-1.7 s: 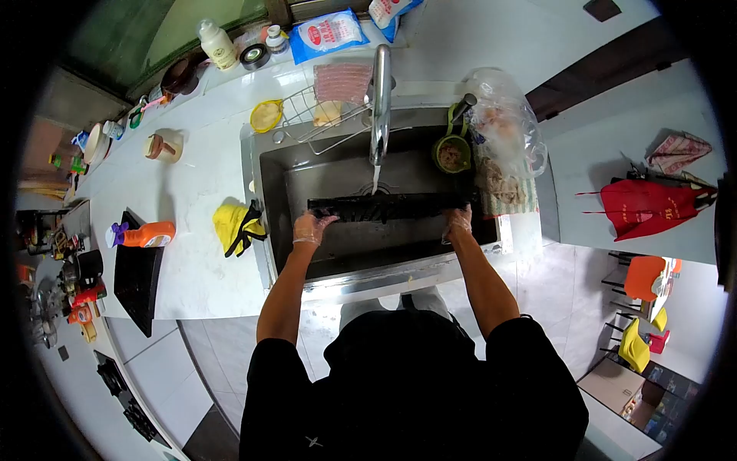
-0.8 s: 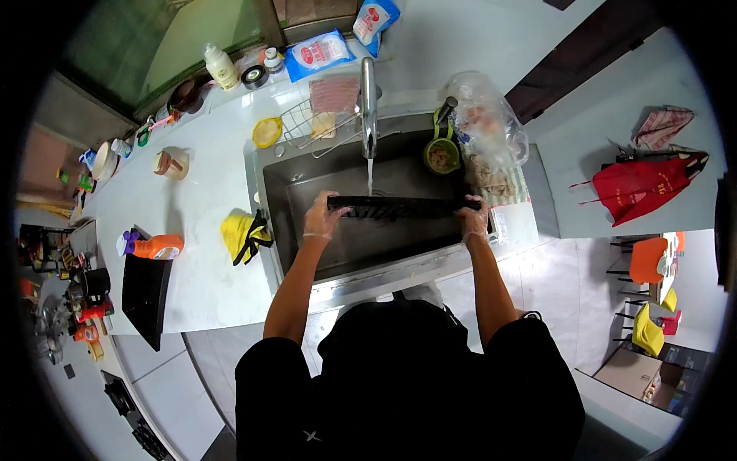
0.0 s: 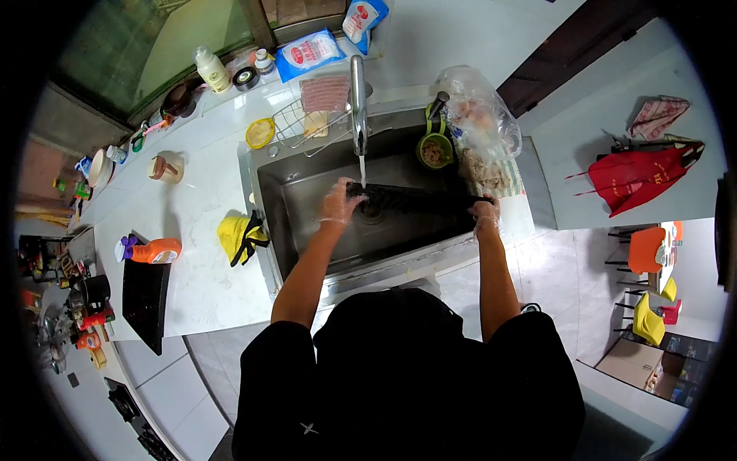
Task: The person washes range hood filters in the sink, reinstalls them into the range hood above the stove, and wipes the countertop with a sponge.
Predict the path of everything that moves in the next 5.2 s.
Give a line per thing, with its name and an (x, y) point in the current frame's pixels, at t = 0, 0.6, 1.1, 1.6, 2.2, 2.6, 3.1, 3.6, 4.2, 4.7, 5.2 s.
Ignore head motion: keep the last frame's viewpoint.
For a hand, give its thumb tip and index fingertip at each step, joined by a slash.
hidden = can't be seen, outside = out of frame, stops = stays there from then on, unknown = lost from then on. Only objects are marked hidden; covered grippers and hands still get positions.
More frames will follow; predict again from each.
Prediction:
black slotted range hood filter: (415, 199) (416, 201) (395, 202) (377, 201) (377, 204) (366, 208) (348, 217) (355, 213) (355, 218) (342, 220) (341, 220)
left hand: (361, 197)/(350, 182) (364, 199)/(350, 184) (343, 205)/(326, 193) (326, 208)/(311, 197) (323, 212)/(308, 201) (313, 223)/(298, 214) (297, 241)/(282, 228) (343, 223)/(325, 215) (352, 227)/(327, 225) (340, 229)/(315, 236) (341, 231)/(315, 234)
right hand: (473, 203)/(483, 191) (474, 208)/(484, 196) (455, 198)/(465, 184) (437, 191)/(447, 177) (438, 197)/(447, 184) (429, 196)/(436, 181) (405, 196)/(414, 179) (406, 196)/(413, 179) (404, 202)/(409, 188) (378, 189)/(385, 161) (375, 194)/(387, 169)

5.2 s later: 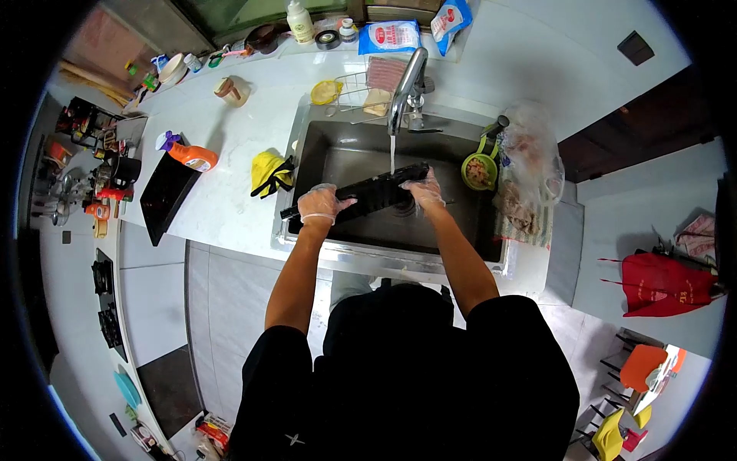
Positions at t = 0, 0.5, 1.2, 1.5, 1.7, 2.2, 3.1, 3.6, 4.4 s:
left hand: (356, 202)/(332, 196) (353, 199)/(331, 195) (355, 205)/(333, 202) (354, 205)/(333, 201) (354, 205)/(333, 202) (345, 209)/(325, 203) (316, 220)/(302, 211) (336, 228)/(335, 222) (374, 207)/(373, 210)
right hand: (404, 185)/(426, 168) (399, 183)/(422, 164) (429, 163)/(423, 165) (389, 175)/(394, 166) (357, 193)/(360, 180) (416, 147)/(422, 150) (403, 189)/(412, 171) (402, 184)/(414, 164) (399, 176)/(416, 155)

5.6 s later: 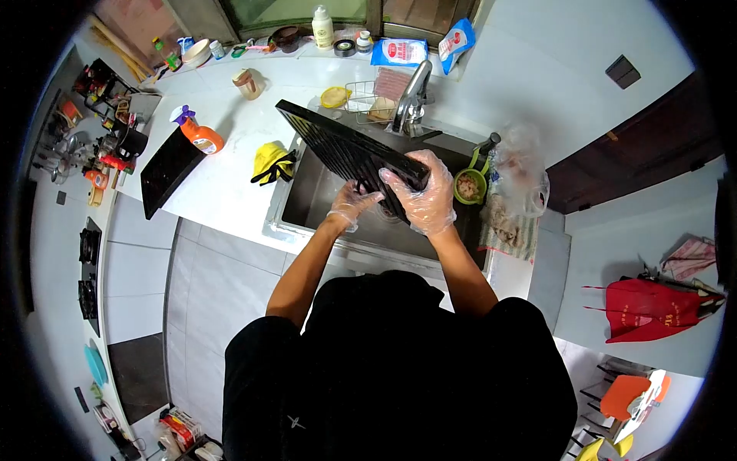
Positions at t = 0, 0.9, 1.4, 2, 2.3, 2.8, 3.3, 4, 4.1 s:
black slotted range hood filter: (355, 156) (341, 164) (344, 162) (339, 168) (347, 163) (334, 156) (223, 139) (104, 254) (99, 259)
left hand: (378, 196)/(365, 187) (382, 201)/(372, 194) (383, 202)/(370, 193) (380, 199)/(369, 186) (382, 202)/(370, 195) (370, 199)/(362, 192) (268, 172)/(252, 169) (135, 261)/(133, 267) (125, 266)/(126, 274)
right hand: (388, 175)/(408, 160) (372, 180)/(390, 161) (375, 178)/(393, 159) (379, 191)/(399, 175) (377, 183)/(396, 168) (357, 177)/(379, 162) (247, 155)/(275, 137) (87, 239)/(88, 230) (83, 240)/(84, 231)

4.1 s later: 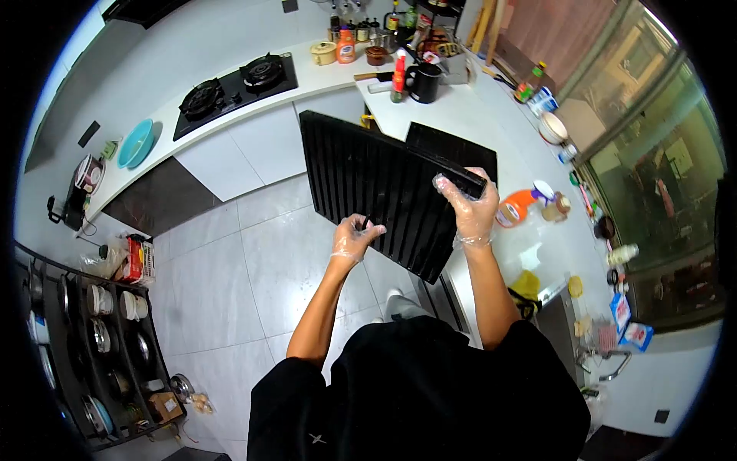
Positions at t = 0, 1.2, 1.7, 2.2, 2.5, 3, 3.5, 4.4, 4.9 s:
black slotted range hood filter: (382, 191) (179, 32) (187, 11) (156, 8) (144, 12) (142, 9) (144, 2) stops
left hand: (382, 227)/(369, 230) (209, 68)/(197, 70) (208, 41)/(199, 45) (176, 21)/(175, 27) (166, 20)/(168, 24) (167, 14)/(166, 18) (171, 6)/(163, 11) outside/(162, 1) outside/(161, 1)
right hand: (441, 181)/(455, 177) (224, 28)/(234, 22) (226, 9)/(235, 7) outside outside outside outside outside outside

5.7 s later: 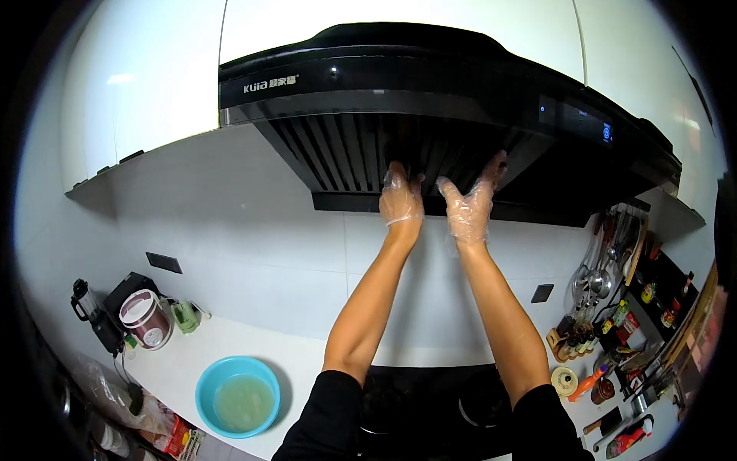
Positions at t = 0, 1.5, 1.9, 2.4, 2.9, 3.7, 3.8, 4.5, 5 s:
left hand: (417, 176)/(401, 171) (422, 243)/(405, 224) (493, 383)/(490, 370) outside unknown
right hand: (442, 180)/(503, 154) (448, 260)/(480, 227) (510, 393)/(521, 376) outside unknown

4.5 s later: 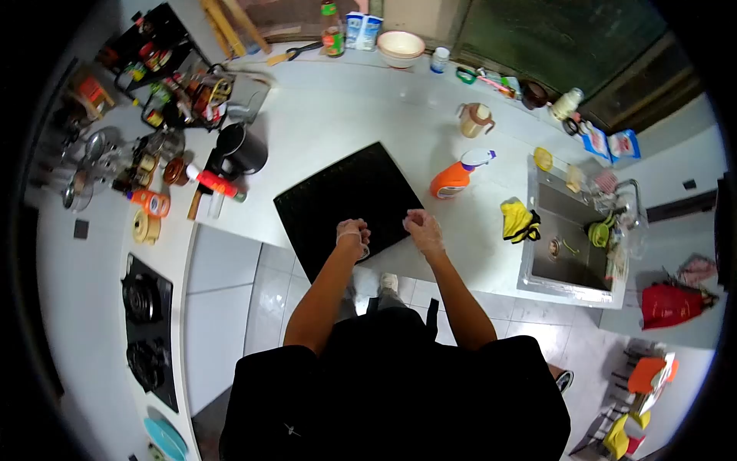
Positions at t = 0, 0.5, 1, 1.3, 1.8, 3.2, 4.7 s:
black slotted range hood filter: (349, 210) (334, 219) (335, 219) (324, 218) (171, 258) hidden hidden
left hand: (363, 222)/(353, 219) (335, 234)/(329, 231) (334, 230)/(335, 238) (329, 243)/(323, 249) (188, 293)/(181, 310) (35, 272)/(38, 287) unknown
right hand: (404, 222)/(409, 212) (376, 212)/(398, 200) (378, 196)/(400, 202) (369, 194)/(380, 199) (188, 246)/(201, 229) unknown

